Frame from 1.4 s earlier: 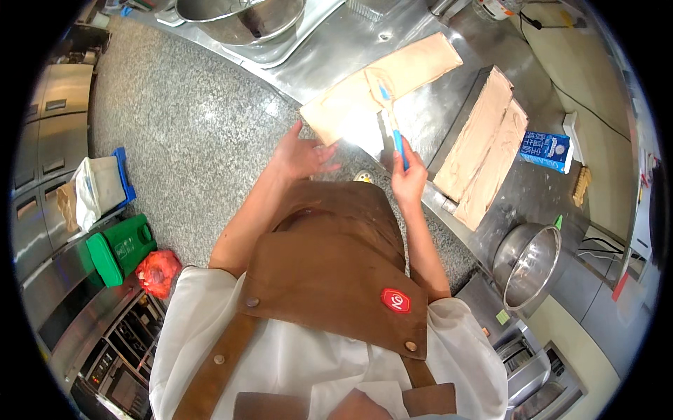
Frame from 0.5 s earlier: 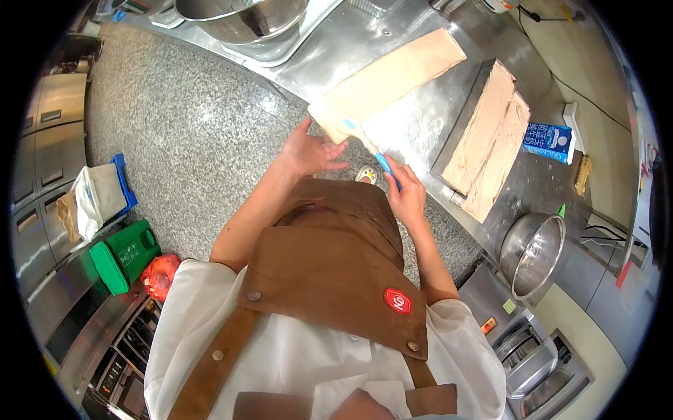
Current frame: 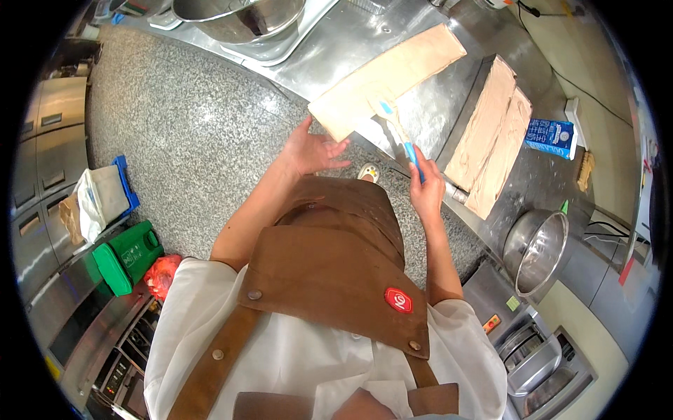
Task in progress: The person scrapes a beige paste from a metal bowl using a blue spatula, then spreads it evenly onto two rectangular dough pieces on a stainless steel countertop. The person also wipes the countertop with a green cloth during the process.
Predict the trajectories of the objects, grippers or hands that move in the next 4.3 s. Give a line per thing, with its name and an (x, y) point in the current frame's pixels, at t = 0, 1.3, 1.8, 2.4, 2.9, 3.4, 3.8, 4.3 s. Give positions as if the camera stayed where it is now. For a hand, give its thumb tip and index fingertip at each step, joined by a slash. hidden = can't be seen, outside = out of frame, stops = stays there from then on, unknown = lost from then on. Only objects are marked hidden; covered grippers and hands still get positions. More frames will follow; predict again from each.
blue-handled spatula: (401, 131) (456, 124) (476, 108) (442, 135) (416, 148) (385, 158) (454, 133) (518, 193)
left hand: (310, 116)/(342, 133) (307, 122)/(338, 135) (304, 123)/(334, 135) (304, 123)/(331, 136) (304, 125)/(330, 137) (306, 126)/(333, 141) (304, 124)/(335, 137) (372, 161)/(382, 172)
right hand: (409, 168)/(410, 150) (462, 156)/(449, 145) (490, 130)/(477, 125) (457, 159)/(443, 154) (434, 177)/(418, 172) (409, 180)/(393, 177) (468, 170)/(450, 158) (510, 221)/(502, 207)

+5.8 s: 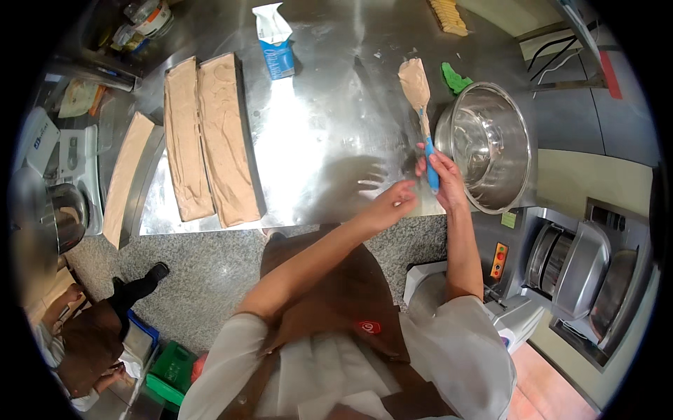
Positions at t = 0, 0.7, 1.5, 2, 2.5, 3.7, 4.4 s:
blue-handled spatula: (424, 121) (341, 146) (202, 168) (191, 170) (163, 190) (180, 180) (198, 123)
green cloth: (454, 79) (454, 82) (322, 119) (392, 170) (274, 169) (383, 69) (411, 71)
left hand: (412, 202)/(412, 188) (329, 235)/(326, 228) (233, 258)/(234, 249) (220, 259)/(226, 248) (205, 272)/(210, 261) (227, 263)/(229, 248) (241, 223)/(239, 212)
right hand: (430, 155)/(417, 145) (430, 73)/(440, 77) (304, 120)/(319, 96) (374, 163)/(398, 148) (272, 167)/(276, 138) (371, 70)/(398, 67) (399, 80)/(415, 67)

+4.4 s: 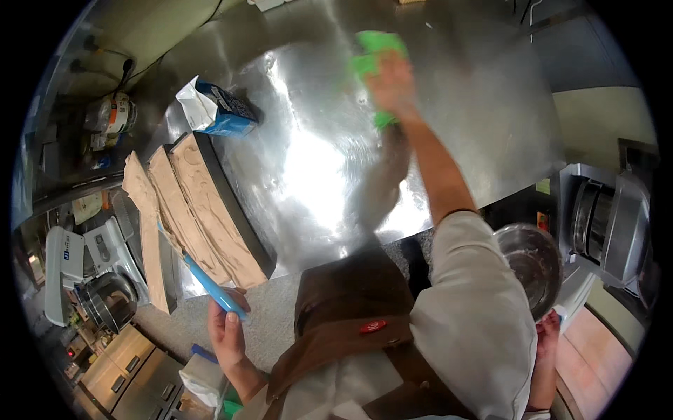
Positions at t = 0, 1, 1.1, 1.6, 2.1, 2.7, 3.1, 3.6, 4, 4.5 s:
blue-handled spatula: (173, 241) (171, 313) (170, 324) (170, 329) (170, 325) (185, 309) (192, 294) (203, 272) (291, 238) (382, 203)
green cloth: (379, 68) (336, 158) stops
long rectangular pan of beige paste: (216, 210) (216, 210) (216, 210) (237, 201) (261, 183) (273, 176) (260, 214) (288, 184) (263, 204) (287, 154)
left hand: (236, 314)/(238, 297) (224, 361)/(222, 347) (222, 366)/(218, 351) (213, 370)/(219, 357) (219, 370)/(228, 356) (232, 360)/(236, 344) (238, 349)/(242, 333) (249, 332)/(251, 319) (304, 306)/(308, 292) (205, 170)/(202, 162)
right hand: (373, 80)/(385, 59) (318, 203)/(319, 184) (281, 293)/(272, 289) (281, 283)/(283, 274) (193, 183)/(193, 171) (211, 180)/(193, 144) (261, 259)/(232, 235) (339, 252)/(333, 228) (309, 290)/(298, 274) (391, 253)/(386, 244)

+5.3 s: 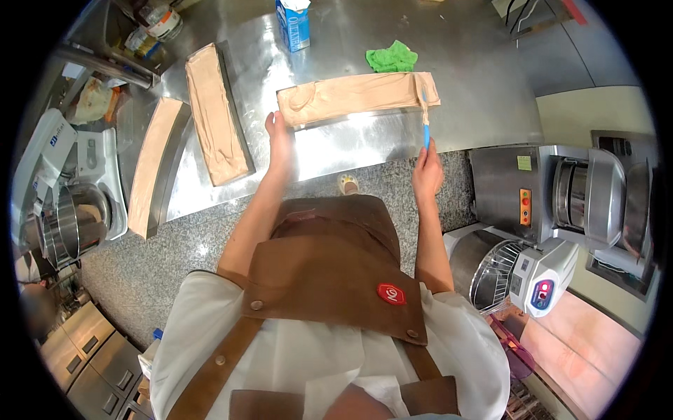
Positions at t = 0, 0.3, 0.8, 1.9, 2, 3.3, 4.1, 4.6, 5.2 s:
blue-handled spatula: (425, 113) (391, 121) (347, 131) (331, 143) (341, 145) (410, 116) (329, 137) (335, 134) (351, 135)
left hand: (275, 111)/(272, 112) (282, 120)/(281, 118) (280, 120)/(285, 115) (277, 125)/(284, 121) stops
right hand: (424, 149)/(432, 139) (393, 162)/(399, 148) (352, 173)/(357, 156) (357, 177)/(357, 157) (365, 179)/(365, 159) (414, 148)/(420, 138) (346, 168)/(349, 149) (345, 170)/(349, 150) (367, 167)/(371, 148)

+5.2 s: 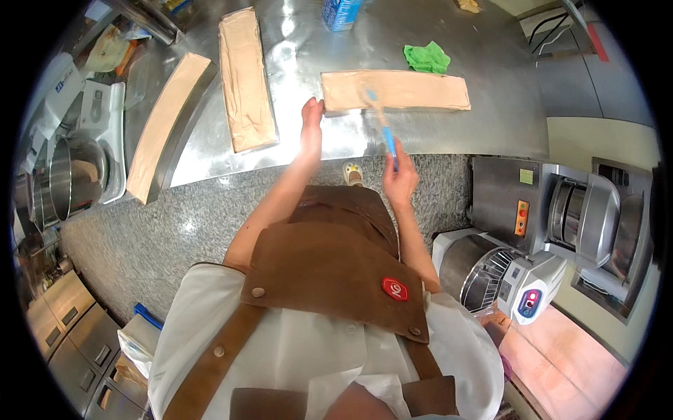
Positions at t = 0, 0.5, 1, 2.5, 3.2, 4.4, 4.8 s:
blue-handled spatula: (383, 122) (411, 118) (450, 120) (441, 122) (440, 127) (445, 123) (379, 118)
right hand: (394, 156)/(401, 138) (418, 153)/(426, 138) (449, 152)/(456, 142) (448, 154)/(453, 143) (439, 159)/(446, 149) (435, 153)/(443, 146) (381, 154)/(389, 140)

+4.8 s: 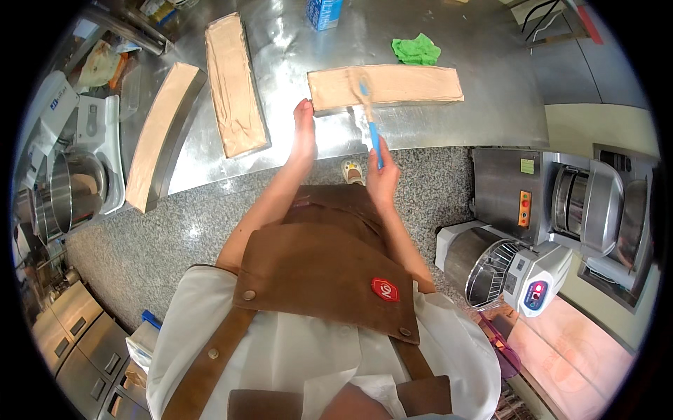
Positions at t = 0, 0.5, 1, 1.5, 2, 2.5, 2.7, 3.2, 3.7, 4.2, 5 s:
blue-handled spatula: (369, 114) (345, 119) (347, 116) (345, 121) (366, 125) (466, 122) (445, 122) (473, 131) (453, 132) (463, 122) (429, 141)
right hand: (373, 151)/(381, 136) (359, 153)/(366, 134) (357, 153)/(363, 134) (357, 157)/(365, 138) (380, 160)/(386, 144) (460, 151)/(469, 142) (446, 154)/(452, 144) (470, 162)/(463, 151) (458, 157)/(448, 160) (461, 149)/(453, 150) (425, 174)/(430, 163)

